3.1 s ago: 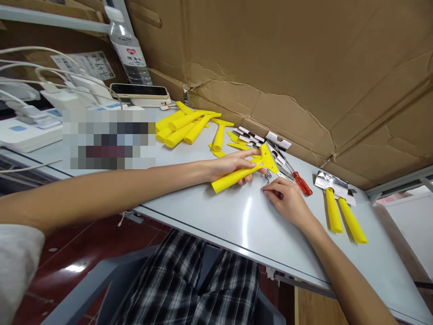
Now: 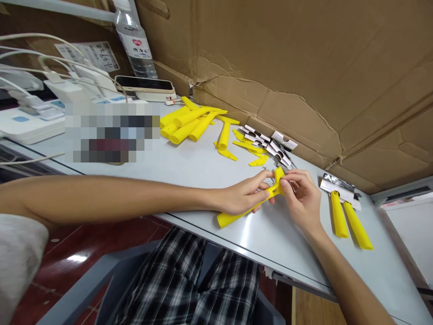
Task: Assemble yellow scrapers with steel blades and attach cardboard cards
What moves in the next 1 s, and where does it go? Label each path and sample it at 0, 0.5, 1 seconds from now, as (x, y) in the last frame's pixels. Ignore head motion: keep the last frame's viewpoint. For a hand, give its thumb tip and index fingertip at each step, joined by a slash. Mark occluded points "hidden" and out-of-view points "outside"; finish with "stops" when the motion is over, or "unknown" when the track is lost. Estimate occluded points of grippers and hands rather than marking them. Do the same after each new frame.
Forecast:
yellow plastic scraper handle: (252, 204) (253, 192) (251, 190)
left hand: (275, 192)/(279, 184) (267, 176)/(271, 167) (267, 172)/(268, 167)
right hand: (284, 181)/(282, 180) (307, 170)/(304, 172) (310, 172)/(310, 173)

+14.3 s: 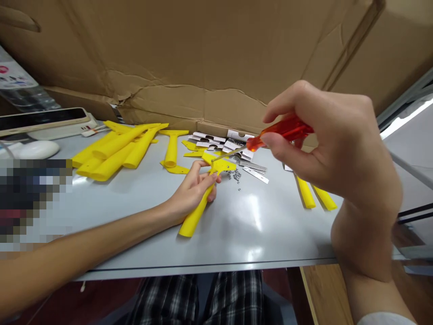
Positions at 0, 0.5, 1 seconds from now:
right hand: (274, 135)/(273, 128) (263, 142)/(273, 131) (261, 140)/(277, 128)

